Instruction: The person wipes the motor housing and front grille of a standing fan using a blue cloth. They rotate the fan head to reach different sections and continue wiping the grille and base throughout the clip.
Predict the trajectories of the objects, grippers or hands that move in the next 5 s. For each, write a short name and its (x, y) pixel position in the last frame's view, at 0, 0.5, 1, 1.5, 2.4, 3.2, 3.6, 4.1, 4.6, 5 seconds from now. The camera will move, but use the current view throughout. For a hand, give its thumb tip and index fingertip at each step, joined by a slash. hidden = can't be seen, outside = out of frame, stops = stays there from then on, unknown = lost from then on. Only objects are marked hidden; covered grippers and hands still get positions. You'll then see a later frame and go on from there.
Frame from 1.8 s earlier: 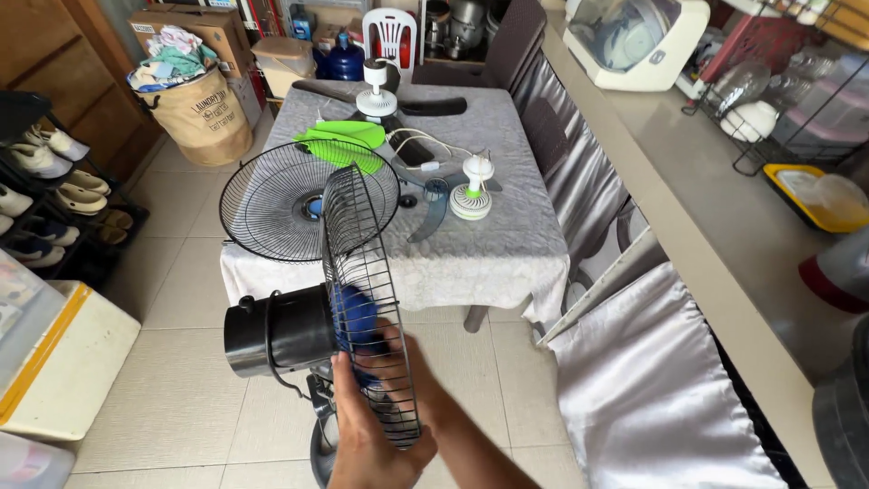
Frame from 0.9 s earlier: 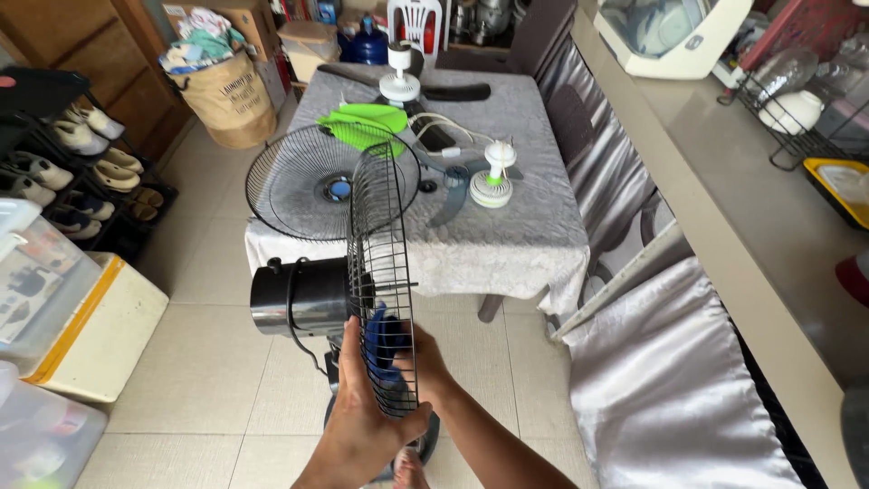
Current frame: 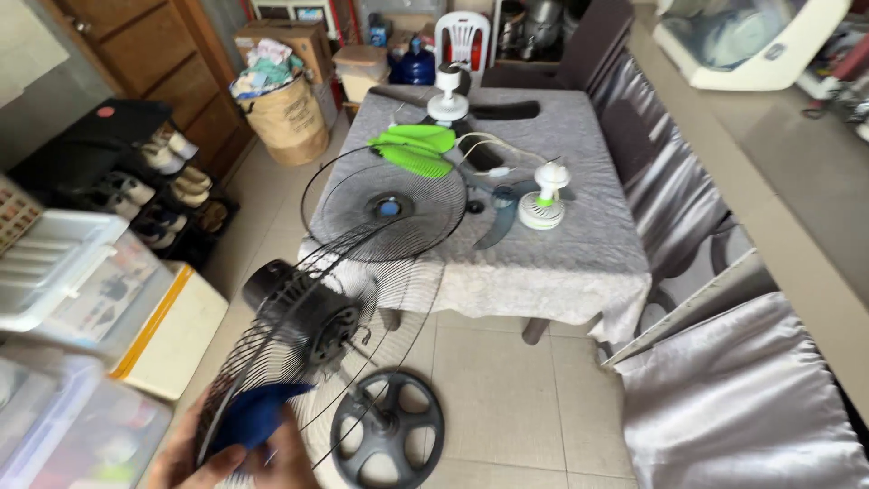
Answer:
blue cloth: (253, 414) (290, 327) (350, 285) (300, 407) (331, 343) (368, 307) (344, 358) (320, 357) (362, 446) (347, 448)
black standing fan with wire grille: (323, 333) (304, 308) (293, 326) (297, 316) (302, 313) (295, 314) (297, 317) (292, 319) (293, 322) (294, 328)
left hand: (238, 453)/(223, 384) (244, 446)/(234, 368) (239, 445)/(235, 361) (253, 408)/(244, 334) (256, 419)/(247, 335) (246, 436)/(248, 346) (248, 435)/(244, 342) (243, 437)/(246, 343) (238, 442)/(245, 343) (244, 429)/(234, 349)
right hand: (274, 407)/(280, 376) (280, 334)/(279, 305) (367, 268)/(366, 267) (309, 397)/(318, 394) (311, 374)/(324, 348) (368, 324)/(363, 318) (342, 350)/(337, 346) (321, 345)/(320, 353) (366, 425)/(383, 421) (381, 409)/(380, 414)

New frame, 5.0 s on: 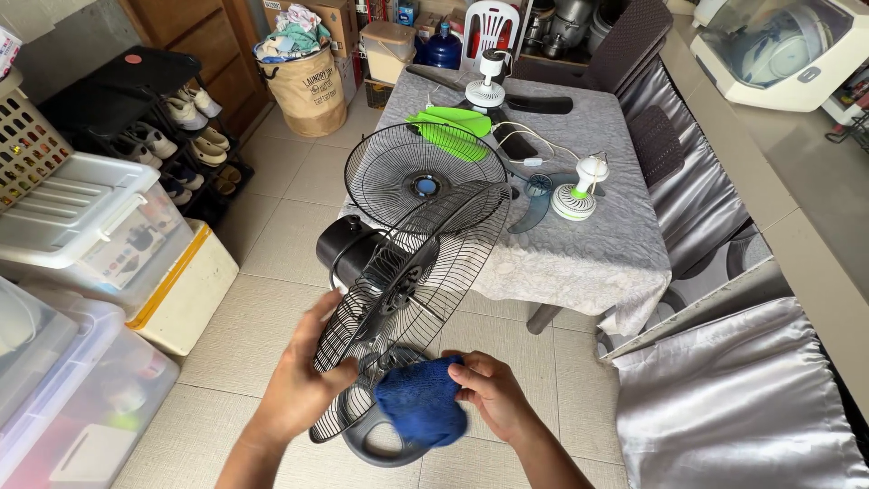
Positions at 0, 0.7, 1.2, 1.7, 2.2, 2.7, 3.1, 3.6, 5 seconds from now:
blue cloth: (422, 399) (426, 416) (426, 373) (416, 332) (446, 328) (462, 297) (425, 313) (421, 319) (389, 351)
left hand: (355, 367)/(338, 296) (440, 410)/(436, 400) (366, 361)/(307, 306) (324, 383)/(324, 300) (318, 392)/(321, 310) (322, 395)/(327, 313) (324, 391)/(326, 309) (330, 389)/(328, 307) (332, 399)/(332, 313)
right hand: (456, 366)/(452, 372) (467, 437)/(481, 386) (437, 346)/(426, 347) (413, 322)/(417, 297) (469, 293)/(472, 280) (468, 258)/(465, 256) (422, 281)/(418, 276) (416, 290)/(412, 283) (389, 309)/(399, 296)

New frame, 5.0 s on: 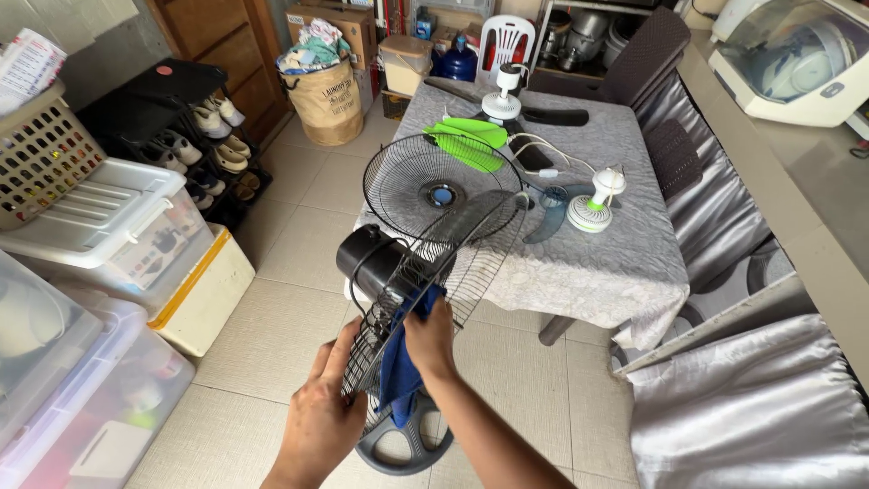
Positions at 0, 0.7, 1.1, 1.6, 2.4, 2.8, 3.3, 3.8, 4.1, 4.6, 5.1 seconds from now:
blue cloth: (403, 356) (403, 370) (375, 386) (386, 369) (396, 353) (398, 355) (409, 354) (405, 361) (406, 356) (402, 348) (408, 344)
right hand: (405, 315)/(415, 303) (420, 339)/(414, 319) (372, 366)/(379, 336) (398, 328)/(394, 321) (409, 319)/(412, 304) (419, 308)/(416, 303) (417, 309)/(410, 303) (413, 313)/(407, 311) (413, 313)/(407, 308) (416, 303)/(411, 299) (416, 307)/(411, 299)

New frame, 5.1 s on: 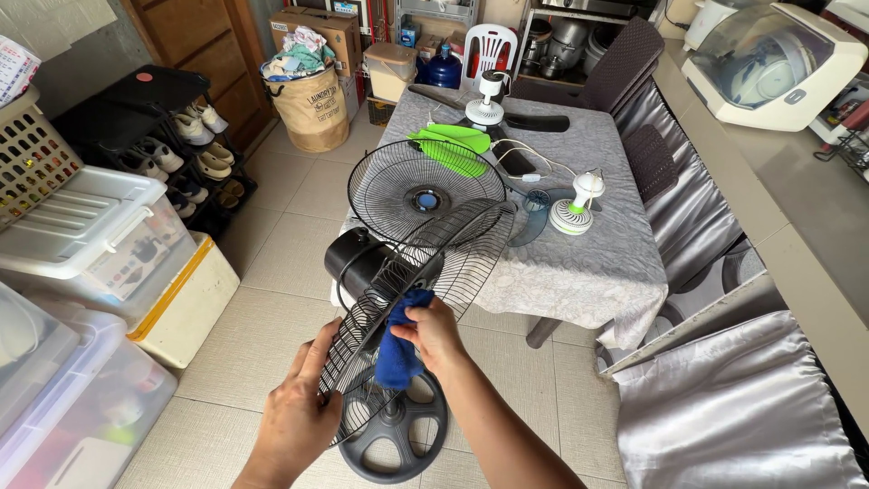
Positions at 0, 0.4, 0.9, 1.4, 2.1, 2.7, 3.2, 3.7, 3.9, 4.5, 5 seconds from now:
blue cloth: (399, 346) (411, 377) (452, 430) (465, 375) (423, 361) (413, 358) (412, 360) (418, 419) (401, 450) (303, 325) (355, 310)
black standing fan with wire grille: (392, 287) (397, 295) (397, 295) (397, 295) (395, 291) (395, 289) (396, 290) (406, 301) stops
left hand: (331, 398)/(334, 317) (354, 404)/(308, 380) (434, 412)/(434, 399) (409, 453)/(442, 415) (334, 404)/(347, 327) (332, 402)/(345, 325) (330, 400)/(344, 323) (357, 427)/(345, 421) (376, 457)/(373, 447) (340, 263)/(346, 259) (373, 276)/(386, 284)
right hand: (407, 310)/(402, 302) (441, 332)/(427, 337) (475, 387)/(457, 395) (471, 352)/(461, 344) (418, 317)/(411, 314) (414, 318)/(405, 312) (418, 316)/(407, 308) (442, 357)/(414, 370) (396, 402)/(382, 414) (433, 410)/(419, 410) (458, 437)/(444, 443)

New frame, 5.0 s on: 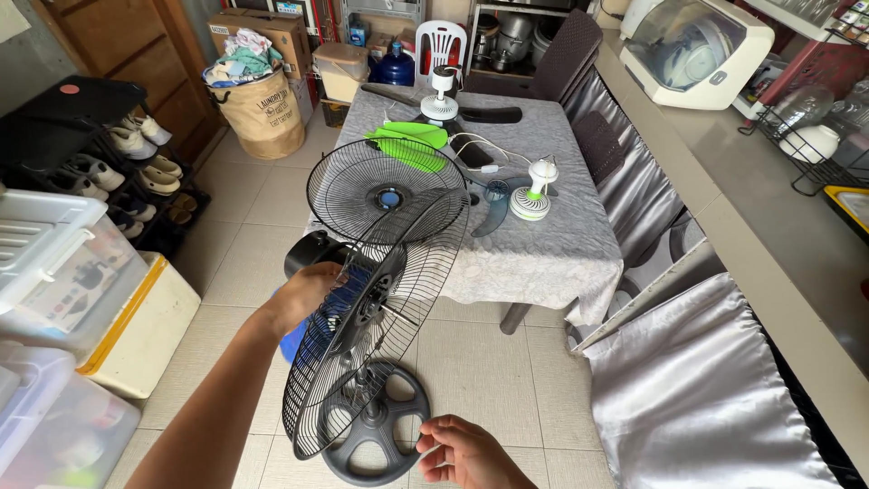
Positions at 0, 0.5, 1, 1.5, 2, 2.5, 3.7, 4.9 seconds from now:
blue cloth: (320, 312) (334, 317) outside outside (416, 459) (339, 351) (339, 396) (348, 388)
black standing fan with wire grille: (369, 295) (369, 295) (369, 295) (369, 295) (369, 295) (366, 283) (369, 277) (372, 276)
left hand: (336, 276)/(350, 283) (311, 282)/(331, 285) (268, 475)/(278, 474) (361, 472)/(368, 468) (397, 438)/(395, 415) (328, 390)/(302, 338) (327, 395)/(301, 341) (320, 404)/(302, 340)
right hand: (437, 423)/(424, 431) (451, 425)/(442, 437) (422, 433)/(414, 445) (403, 472)/(405, 455) (406, 443)/(403, 433) (337, 352)/(316, 352) (347, 371)/(319, 362) (346, 382)/(341, 363)

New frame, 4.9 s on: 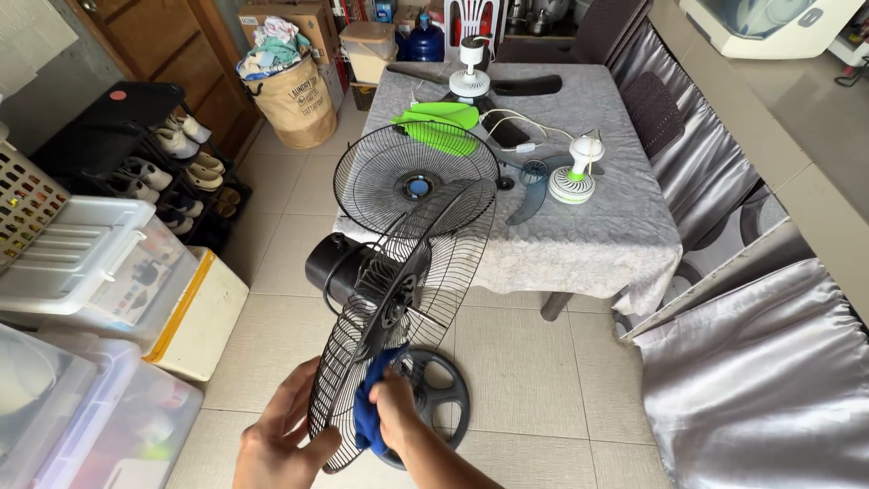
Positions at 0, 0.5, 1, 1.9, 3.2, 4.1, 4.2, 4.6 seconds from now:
blue cloth: (372, 397) (402, 344) (396, 340) (417, 334) (382, 396) (398, 383) (397, 392) (441, 334)
left hand: (332, 429)/(314, 360) (316, 429)/(296, 373) (318, 435)/(297, 379) (298, 386)/(299, 378) (318, 437)/(297, 385) (288, 428)/(269, 370) (305, 441)/(267, 378) (328, 444)/(300, 420)
right hand: (369, 391)/(366, 371) (411, 339)/(414, 326) (389, 342)/(392, 313) (419, 316)/(427, 292) (376, 400)/(376, 368) (401, 375)/(394, 362) (409, 367)/(409, 364) (450, 298)/(453, 299)

